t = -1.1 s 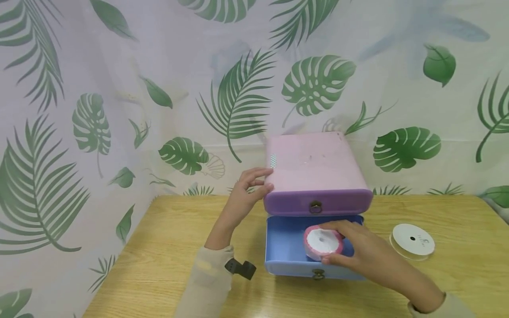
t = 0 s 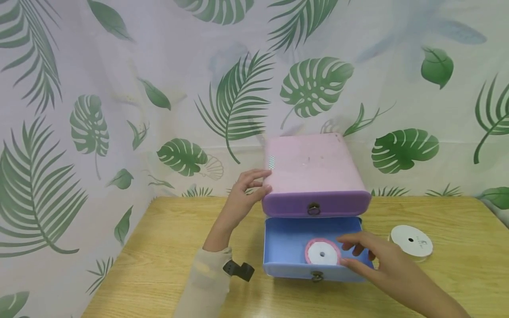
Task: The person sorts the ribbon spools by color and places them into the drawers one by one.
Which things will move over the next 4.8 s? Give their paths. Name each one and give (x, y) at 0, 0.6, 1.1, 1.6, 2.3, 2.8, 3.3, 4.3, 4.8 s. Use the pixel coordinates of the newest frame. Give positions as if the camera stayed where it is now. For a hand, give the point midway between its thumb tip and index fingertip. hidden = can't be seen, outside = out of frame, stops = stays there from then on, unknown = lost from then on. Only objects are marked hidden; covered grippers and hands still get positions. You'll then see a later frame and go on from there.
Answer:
blue drawer: (317, 253) (317, 253) (317, 253) (317, 253) (317, 253) (318, 252) (317, 251) (317, 238) (315, 231)
right hand: (339, 244) (347, 274) (334, 279) (330, 277) (323, 283) (318, 279) (314, 273) (312, 244) (311, 232)

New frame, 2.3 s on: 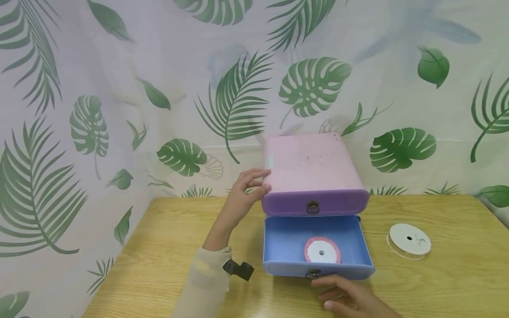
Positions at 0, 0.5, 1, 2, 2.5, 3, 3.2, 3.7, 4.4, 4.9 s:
blue drawer: (317, 250) (317, 250) (317, 249) (316, 236) (314, 229) (314, 226) stops
right hand: (322, 281) (317, 277) (313, 272) (311, 242) (310, 231) (308, 225) stops

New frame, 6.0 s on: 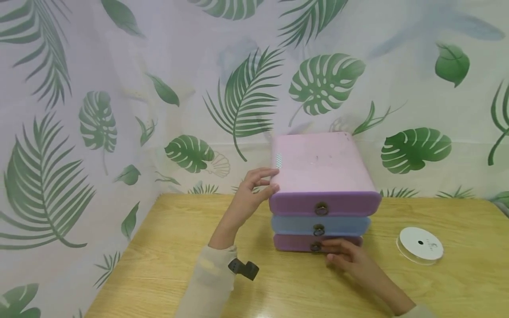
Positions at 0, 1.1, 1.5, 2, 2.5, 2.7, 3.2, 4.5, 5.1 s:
purple drawer with ring pull: (317, 243) (317, 243) (317, 243) (318, 242) (319, 247) (320, 250) (323, 256) (324, 269) (325, 270)
right hand: (328, 242) (316, 242) (315, 240) (316, 242) (316, 248) (318, 253) (322, 265) (323, 294) (330, 296)

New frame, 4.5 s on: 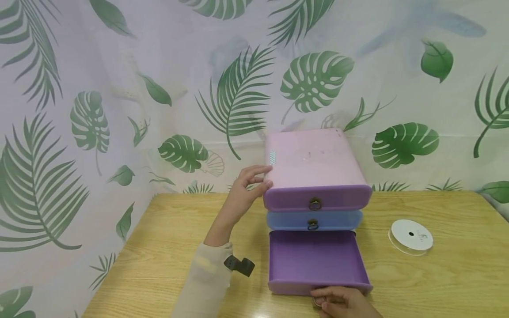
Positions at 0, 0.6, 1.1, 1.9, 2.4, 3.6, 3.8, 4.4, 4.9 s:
right hand: (317, 287) (324, 290) (338, 283) (377, 240) (397, 222) (399, 228) (399, 227) (402, 232) (396, 237)

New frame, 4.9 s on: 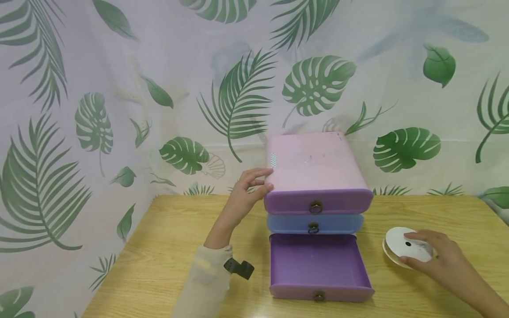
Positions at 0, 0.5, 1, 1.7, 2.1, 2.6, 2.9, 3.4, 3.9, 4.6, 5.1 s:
white ribbon spool: (407, 246) (388, 248) (361, 251) (328, 259) (324, 263) (320, 265) (318, 264) (317, 263) stops
right hand: (397, 241) (382, 244) (359, 248) (328, 256) (323, 259) (320, 262) (319, 260) (317, 259) (322, 257) (343, 269) (349, 297)

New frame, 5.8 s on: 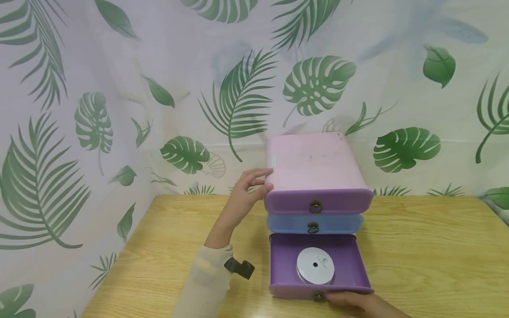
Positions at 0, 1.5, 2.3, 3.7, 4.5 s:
purple drawer with ring pull: (318, 268) (318, 267) (318, 263) (315, 248) (313, 242)
right hand: (330, 289) (319, 292) (317, 279) (313, 246) (313, 239)

